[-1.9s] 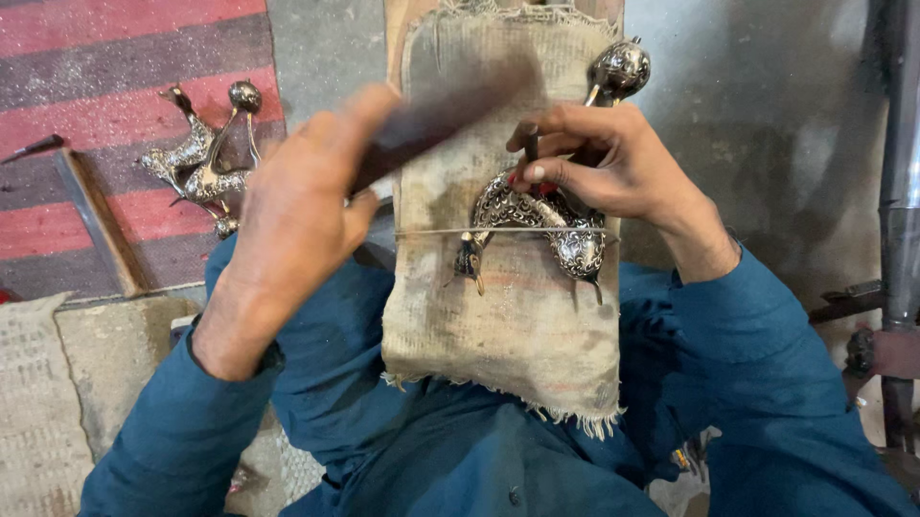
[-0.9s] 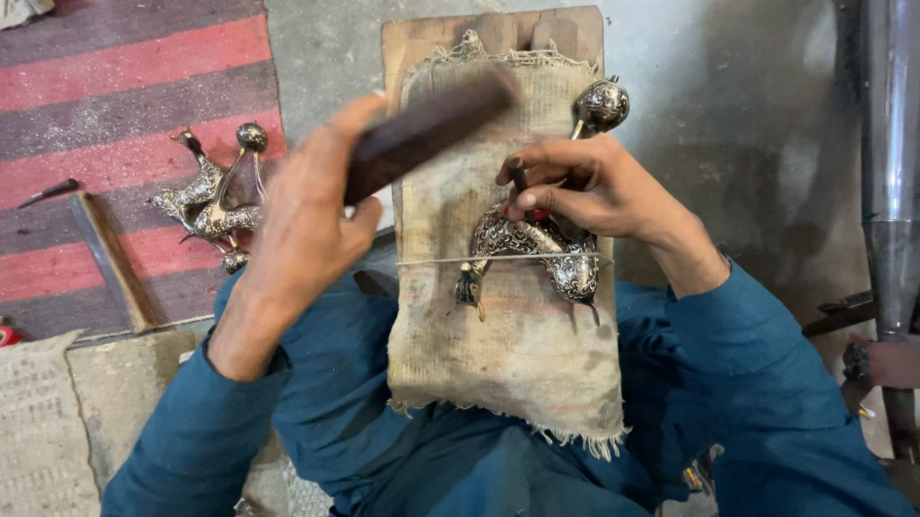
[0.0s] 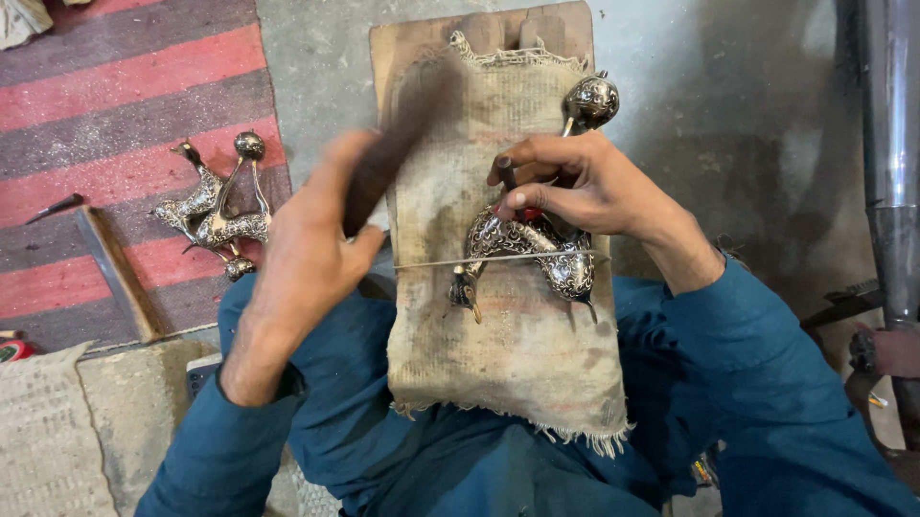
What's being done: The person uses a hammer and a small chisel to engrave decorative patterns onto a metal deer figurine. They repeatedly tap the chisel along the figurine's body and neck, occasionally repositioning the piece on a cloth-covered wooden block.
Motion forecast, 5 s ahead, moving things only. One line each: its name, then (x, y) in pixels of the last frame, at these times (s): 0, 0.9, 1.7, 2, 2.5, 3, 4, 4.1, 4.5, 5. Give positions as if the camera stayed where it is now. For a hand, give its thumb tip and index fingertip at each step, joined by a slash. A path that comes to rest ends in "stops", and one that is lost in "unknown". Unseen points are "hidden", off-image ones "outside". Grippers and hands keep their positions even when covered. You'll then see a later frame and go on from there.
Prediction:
dark wooden mallet stick: (381, 165) (346, 219) (380, 230) (378, 231) (312, 240) (326, 277) (357, 175) (369, 174) (343, 291) (361, 236)
small dark metal chisel: (509, 184) (514, 198) (500, 200) (492, 198) (602, 130) (546, 178) (548, 178) (601, 157) (531, 175) (519, 187)
left hand: (376, 220)/(364, 133) (358, 271)/(332, 214) (369, 270)/(360, 189) (365, 262)/(362, 190) (344, 285)/(310, 245) (356, 316)/(330, 291) (349, 174)/(399, 110) (346, 223)/(360, 138) (374, 313)/(356, 295) (379, 285)/(352, 241)
right hand: (514, 202)/(499, 166) (518, 213)/(503, 186) (504, 209)/(482, 175) (504, 212)/(474, 185) (591, 134)/(584, 101) (535, 191)/(537, 168) (542, 192)/(544, 156) (592, 161)/(597, 139) (527, 192)/(518, 164) (518, 202)/(508, 166)

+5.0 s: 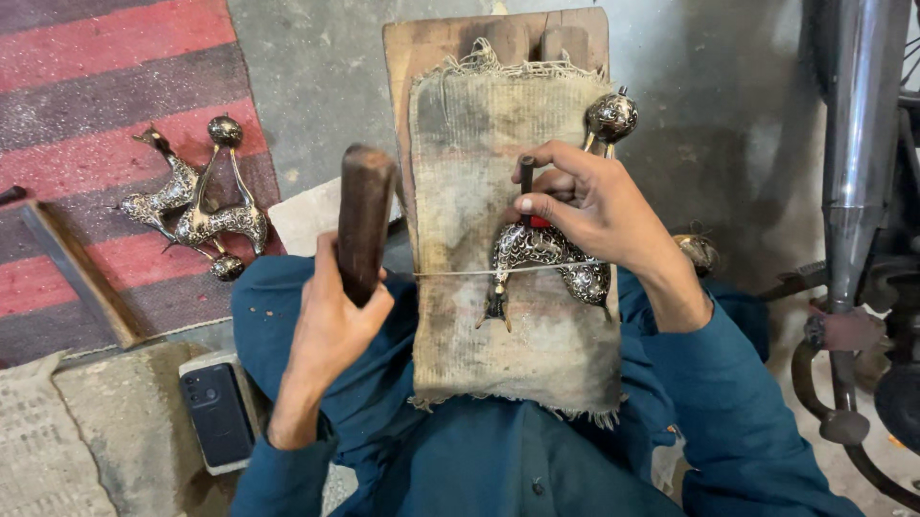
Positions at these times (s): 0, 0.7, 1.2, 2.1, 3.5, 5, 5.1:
dark wooden mallet stick: (362, 233) (404, 179) (400, 158) (387, 178) (331, 177) (383, 155) (398, 135)
left hand: (384, 281)/(353, 238) (384, 215)/(405, 141) (394, 206)/(395, 119) (371, 203)/(402, 132) (386, 243)/(359, 193) (374, 192)/(379, 133) (384, 179)/(399, 105)
right hand: (525, 201)/(515, 165) (522, 202)/(515, 168) (522, 199)/(518, 168) (521, 197)/(507, 172) (527, 190)/(517, 172) (532, 182)/(533, 163) (533, 185)/(534, 163)

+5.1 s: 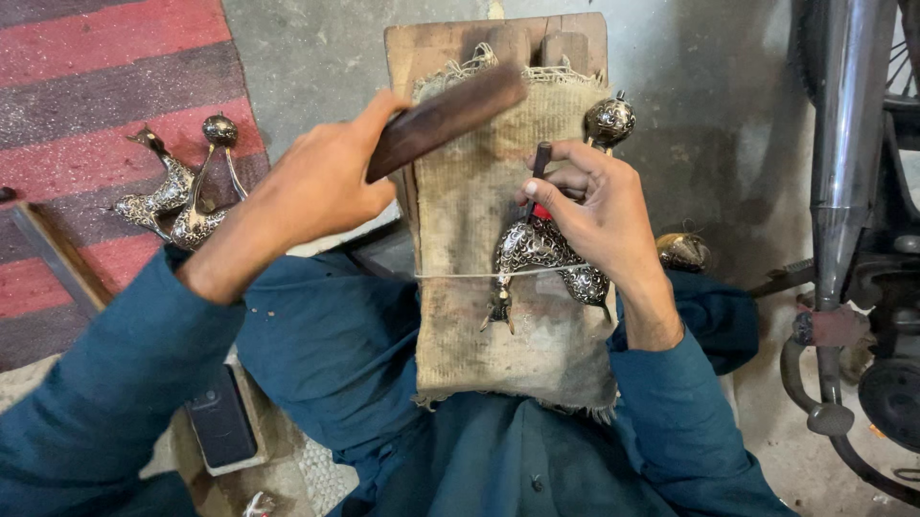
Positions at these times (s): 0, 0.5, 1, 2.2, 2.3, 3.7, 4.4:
dark wooden mallet stick: (402, 139) (421, 119) (396, 130) (410, 112) (380, 130) (407, 433) (407, 433)
small dark metal chisel: (538, 177) (536, 177) (535, 179) (534, 181) (536, 181) (605, 294) (562, 293)
engraved metal deer figurine: (553, 248) (553, 248) (553, 248) (553, 248) (553, 248) (539, 231) (476, 171)
thin pale string: (515, 273) (515, 273) (515, 273) (515, 273) (515, 273) (529, 273) (500, 300)
left hand: (384, 180)/(399, 107) (402, 166)/(430, 87) (388, 162)/(433, 87) (383, 162)/(427, 90) (364, 155)/(414, 93) (585, 163)/(592, 153) (406, 176)/(380, 170)
right hand: (531, 186)/(532, 164) (528, 188)/(530, 162) (533, 187)/(530, 163) (532, 189)/(525, 164) (533, 184)/(529, 158) (595, 296)/(591, 298) (532, 299)/(538, 307)

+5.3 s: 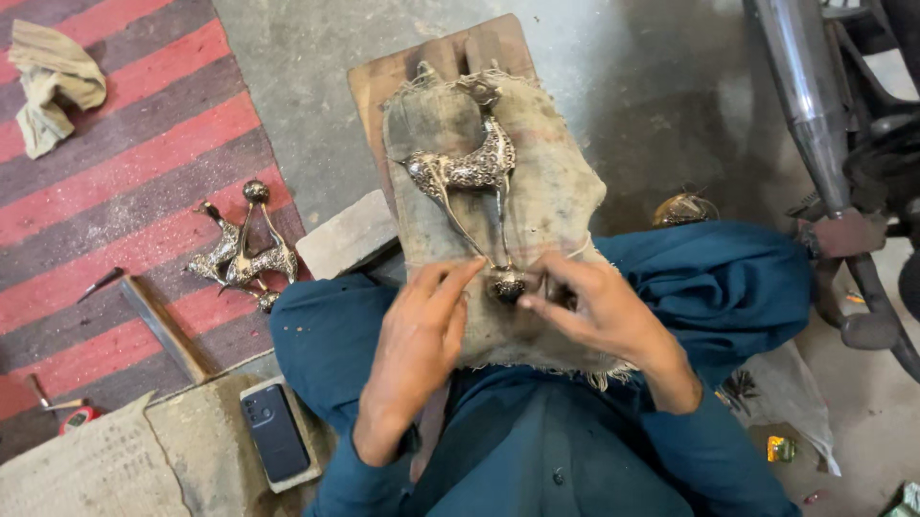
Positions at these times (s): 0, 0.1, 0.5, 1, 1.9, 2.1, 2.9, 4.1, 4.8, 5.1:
dark wooden mallet stick: (430, 424) (430, 424) (430, 424) (430, 424) (429, 408) (420, 390) (327, 162) (335, 133) (310, 149) (321, 120)
small dark metal chisel: (558, 287) (545, 273) (590, 251) (643, 227) (510, 158) (509, 160) (503, 156) (499, 158) stops
engraved metal deer figurine: (467, 169) (464, 169) (471, 173) (460, 195) stops
thin pale string: (510, 269) (502, 257) (513, 246) (480, 251) stops
left hand: (462, 305)/(474, 259) (464, 297)/(473, 243) (482, 284)/(494, 250) (418, 249)/(415, 230) (459, 411)/(445, 391) (440, 388)/(415, 369) (368, 220)/(355, 145) (368, 189)/(371, 107) (341, 170)/(371, 109) (357, 183)/(350, 104)
right hand: (522, 308)/(532, 282) (502, 297)/(528, 241) (559, 267)/(571, 226) (613, 226)/(623, 220) (501, 171)/(502, 150) (500, 169)/(501, 145) (498, 163)/(500, 136) (497, 166)/(495, 135) (489, 168)/(492, 147) (495, 170)/(492, 144)

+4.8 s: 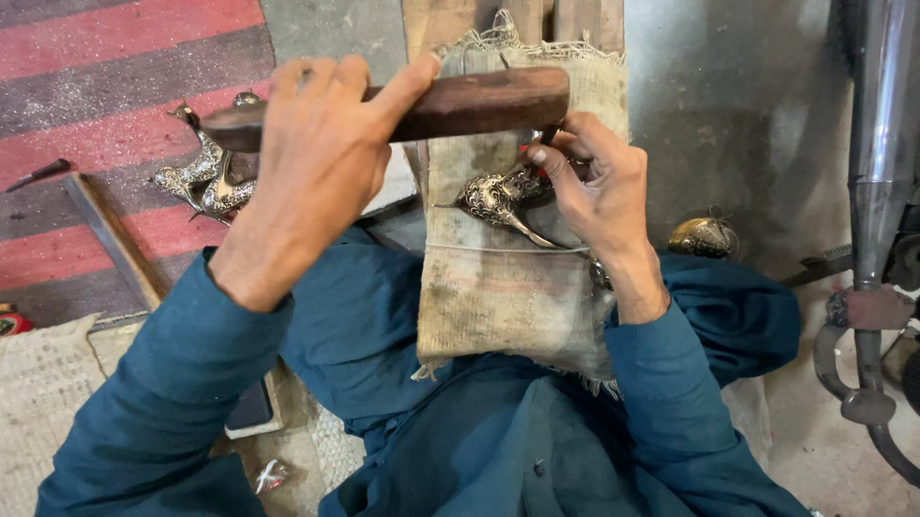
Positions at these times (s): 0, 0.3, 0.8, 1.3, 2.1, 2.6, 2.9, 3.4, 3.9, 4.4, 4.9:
dark wooden mallet stick: (388, 112) (420, 83) (351, 159) (375, 183) (418, 145) (426, 126) (394, 152) (420, 135) (387, 158) (361, 164) (341, 280)
small dark metal chisel: (545, 144) (542, 142) (590, 140) (543, 146) (537, 136) (539, 138) (536, 140) (536, 139) (533, 146) (537, 134) (551, 135)
left hand: (372, 117)/(430, 54) (391, 138)/(408, 43) (397, 234)/(367, 171) (401, 254)/(356, 188) (377, 177)/(418, 78) (397, 179)/(395, 64) (365, 146)/(419, 79) (390, 186)/(400, 87) (367, 157)/(409, 90) (344, 207)/(357, 120) (375, 296)/(344, 283)
right hand: (534, 151)/(544, 127) (540, 153)/(544, 124) (576, 149)/(580, 115) (536, 155)/(539, 130) (529, 145)/(533, 114) (531, 145)/(536, 118) (529, 146)/(532, 115) (533, 146)/(528, 121) (526, 146)/(519, 123) (540, 137)/(534, 117) (540, 147)/(542, 123)

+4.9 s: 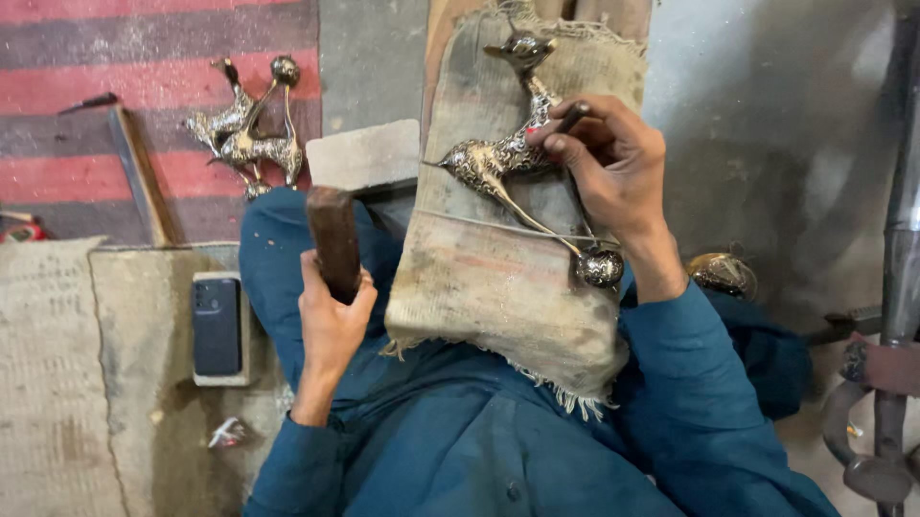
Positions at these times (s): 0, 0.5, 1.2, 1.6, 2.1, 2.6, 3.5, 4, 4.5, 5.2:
dark wooden mallet stick: (336, 251) (379, 225) (392, 112) (406, 82) (416, 76) (418, 73) (393, 77) (361, 89) (380, 93) (392, 82)
small dark metal chisel: (562, 128) (552, 107) (556, 106) (556, 106) (559, 105) (560, 102) (557, 102) (560, 99) (557, 102) (552, 107)
left hand: (366, 273)/(338, 254) (391, 272)/(355, 219) (357, 153)/(390, 48) (376, 96)/(436, 31) (387, 105)/(424, 33) (365, 87)/(422, 40) (369, 97)/(392, 59) (343, 120)/(378, 61) (386, 128)/(372, 64) (349, 112)/(379, 65)
right hand: (549, 139)/(554, 113) (549, 116)/(548, 92) (546, 110)/(557, 87) (545, 110)/(557, 87) (550, 108)/(559, 82) (550, 108)/(557, 81) (548, 110)/(554, 80) (554, 106)/(558, 83) (545, 108)/(556, 91) (545, 110)/(551, 88)

